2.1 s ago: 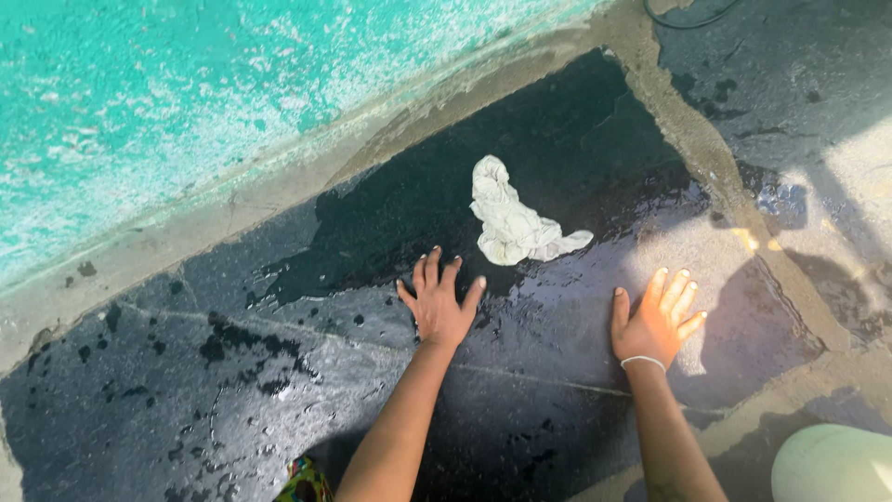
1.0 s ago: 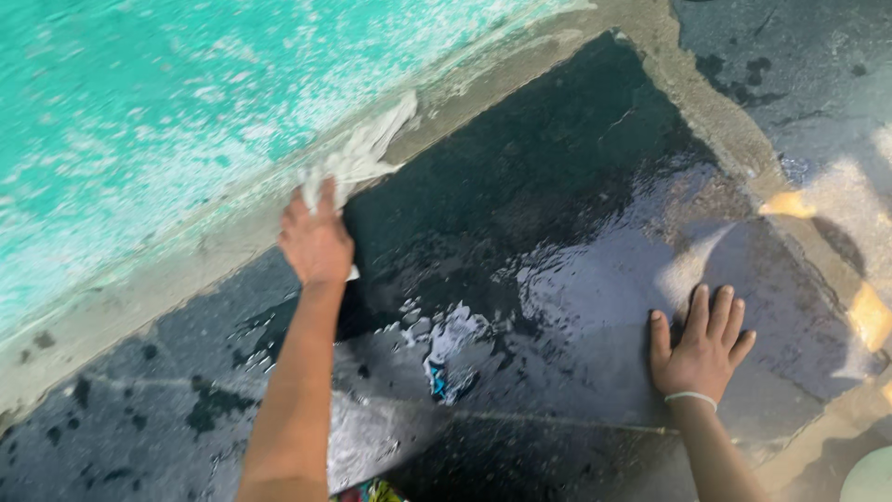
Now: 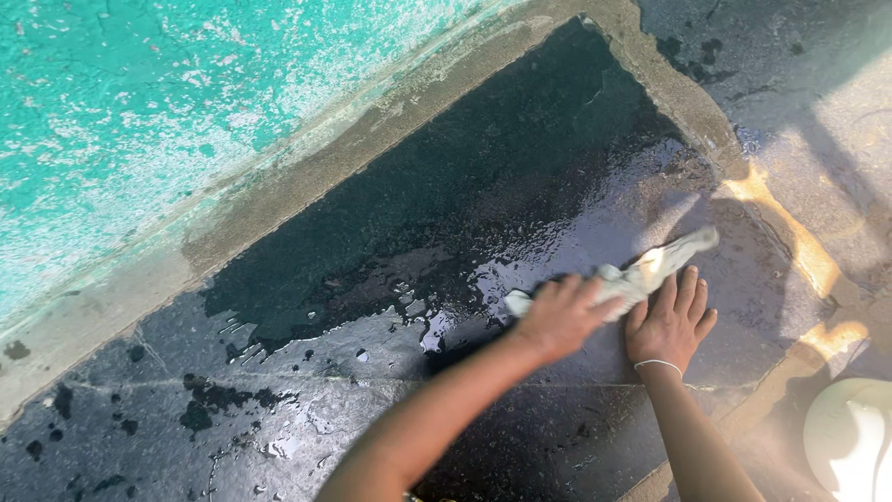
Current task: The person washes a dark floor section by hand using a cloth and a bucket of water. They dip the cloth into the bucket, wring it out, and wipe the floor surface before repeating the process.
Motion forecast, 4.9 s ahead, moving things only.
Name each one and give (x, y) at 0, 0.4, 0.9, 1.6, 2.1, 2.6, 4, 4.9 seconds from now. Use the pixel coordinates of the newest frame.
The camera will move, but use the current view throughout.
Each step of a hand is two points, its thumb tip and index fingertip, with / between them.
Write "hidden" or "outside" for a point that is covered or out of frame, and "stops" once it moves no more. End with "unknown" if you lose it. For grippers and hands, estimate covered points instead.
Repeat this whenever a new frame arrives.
white cloth rag: (620, 283) (315, 193) (582, 305) (411, 151) (788, 363) (595, 265) (566, 373) outside
left hand: (598, 313)/(616, 291) (314, 238)/(297, 206) (572, 356)/(571, 331) (428, 183)/(404, 153) (747, 379)/(795, 370) (554, 270)/(579, 253) (550, 411)/(542, 389) outside
right hand: (642, 299)/(673, 270) (640, 298)/(673, 272) (641, 295)/(674, 271) (623, 302)/(657, 275) (557, 349)/(590, 299) (563, 395)/(578, 348) (728, 387)/(750, 388) outside

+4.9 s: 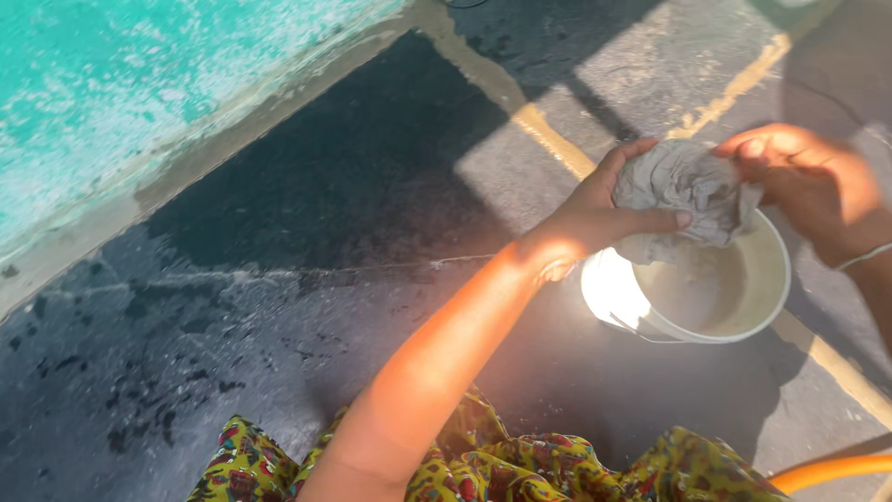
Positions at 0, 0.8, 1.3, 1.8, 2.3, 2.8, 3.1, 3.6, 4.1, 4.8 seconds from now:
white cloth rag: (683, 195) (662, 266) (702, 248) (754, 205) (659, 280) (802, 186) (776, 195) (736, 228) outside (717, 261)
left hand: (685, 226)/(659, 142) (633, 271)/(642, 269) (646, 274)/(635, 275) (623, 274)/(624, 267) (635, 272)/(635, 266) (694, 288)/(701, 241) (643, 291)/(636, 273) (788, 208)/(791, 175) outside (716, 265)/(740, 232)
right hand: (738, 159)/(724, 155) (667, 294)/(654, 257) (725, 261)/(716, 218) (795, 190)/(817, 138) (671, 295)/(668, 291) outside/(881, 144) (859, 179)/(860, 152) (731, 243)/(737, 223) (767, 239)/(765, 235) (695, 295)/(710, 221)

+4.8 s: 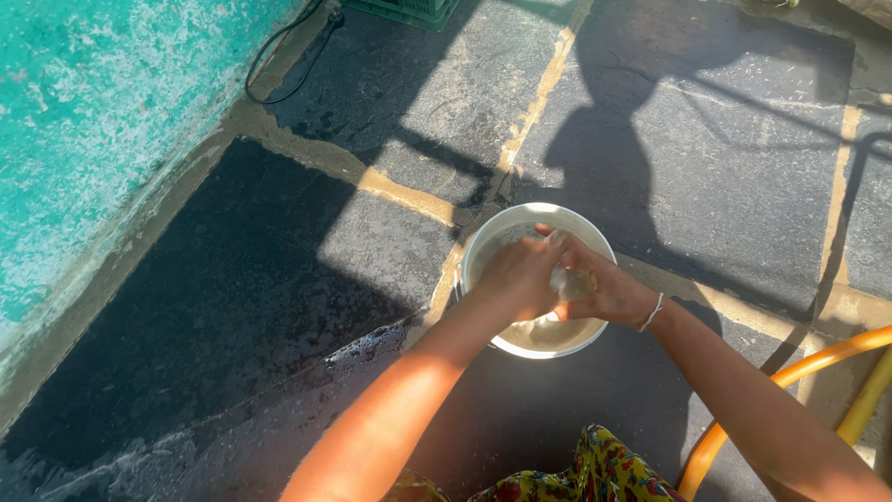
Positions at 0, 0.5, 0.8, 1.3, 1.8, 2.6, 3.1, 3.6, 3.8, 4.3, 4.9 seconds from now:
white cloth rag: (563, 279) (527, 233) (560, 248) (559, 272) (553, 285) (549, 292) (556, 268) (559, 273) (552, 292) (550, 293) (569, 258)
left hand: (563, 284)/(569, 247) (516, 187)/(513, 150) (480, 236)/(478, 244) (551, 236)/(572, 250) (577, 312)/(545, 274) (581, 302)/(572, 301) (584, 290)/(562, 272) (581, 287)/(598, 296) (592, 311)/(607, 301) (585, 270)/(559, 260) (545, 273)/(558, 282)
right hand: (558, 317)/(545, 243) (529, 285)/(530, 256) (575, 261)/(579, 227) (561, 232)/(575, 199) (541, 257)/(556, 252) (545, 192)/(536, 184) (544, 204)/(544, 207) (595, 190)/(548, 175) (554, 185)/(539, 198) (532, 182)/(530, 195) (596, 168)/(586, 185)

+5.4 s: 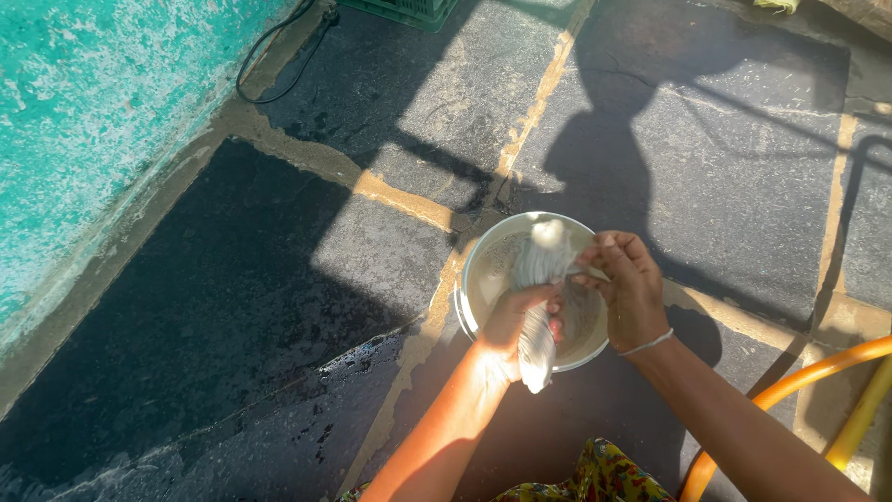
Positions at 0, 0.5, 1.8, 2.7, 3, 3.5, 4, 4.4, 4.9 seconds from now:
white cloth rag: (539, 300) (558, 325) (553, 328) (604, 312) (581, 317) (535, 322) (505, 308) (409, 297) (386, 291)
white plastic bucket: (537, 293) (537, 293) (537, 293) (537, 293) (537, 293) (537, 293) (537, 293) (545, 294) (600, 316)
left hand: (552, 283)/(554, 295) (589, 328)/(576, 330) (596, 309)/(592, 313) (586, 274)/(667, 295) (611, 327)/(638, 336) (579, 306)/(568, 301) (534, 275)/(522, 269) (432, 293)/(416, 286) (386, 286)/(392, 275)
right hand: (608, 240)/(598, 240) (543, 237)/(556, 244) (542, 233)/(559, 257) (669, 154)/(549, 178) (622, 188)/(585, 214) (530, 202)/(529, 224) (515, 197)/(511, 208) (516, 236)/(517, 215) (654, 284)/(662, 270)

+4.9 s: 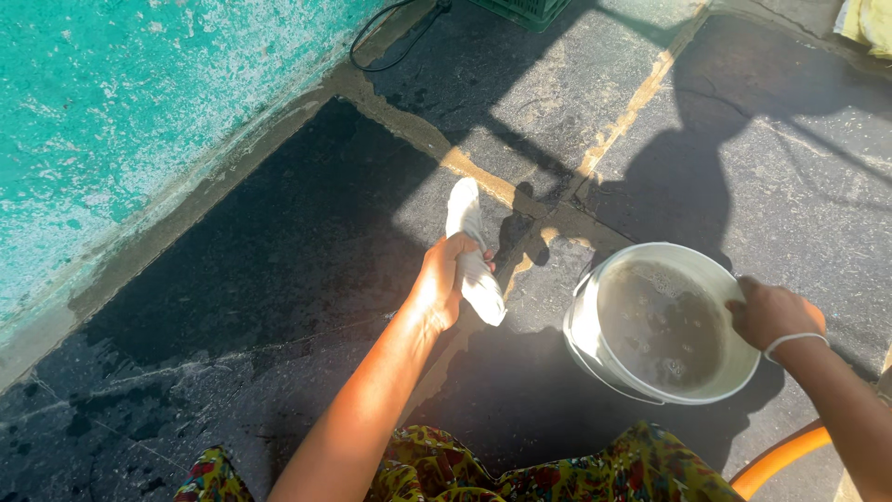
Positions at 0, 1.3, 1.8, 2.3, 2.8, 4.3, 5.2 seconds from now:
white cloth rag: (471, 251) (291, 175) (278, 224) (182, 258) (222, 232) (212, 239) (218, 214)
white plastic bucket: (663, 323) (595, 303) stops
left hand: (475, 245)/(478, 238) (216, 141)/(233, 160) (254, 266)/(254, 241) (141, 247)/(122, 222) (172, 290)/(181, 260) (124, 237)/(91, 214) (21, 224)/(26, 220)
right hand: (726, 302)/(736, 291) (279, 134)/(280, 156) (288, 197)/(291, 205) (212, 265)/(210, 261) (277, 191)/(278, 189) (300, 190)/(300, 185) (356, 110)/(363, 95)

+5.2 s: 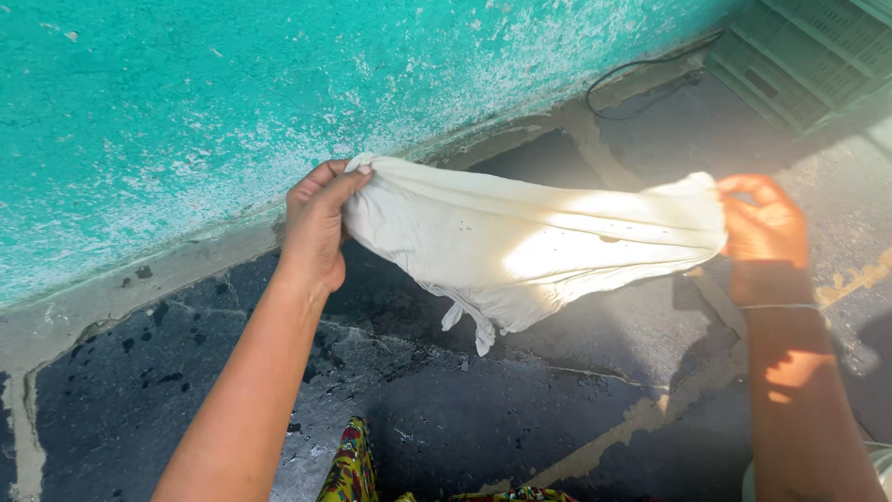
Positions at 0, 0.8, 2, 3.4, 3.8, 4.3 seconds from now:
white cloth rag: (530, 244) (711, 203) (669, 155) (613, 203) (553, 166) (464, 190)
left hand: (369, 185)/(370, 182) (495, 238)/(485, 235) (480, 217)/(451, 207) (478, 212)/(445, 198) (477, 210)/(447, 197) (455, 205)/(421, 186)
right hand: (710, 199)/(716, 185) (725, 228)/(729, 211) (636, 143)/(664, 133) (605, 228)/(626, 213) (519, 174)/(542, 149) (463, 226)/(444, 210)

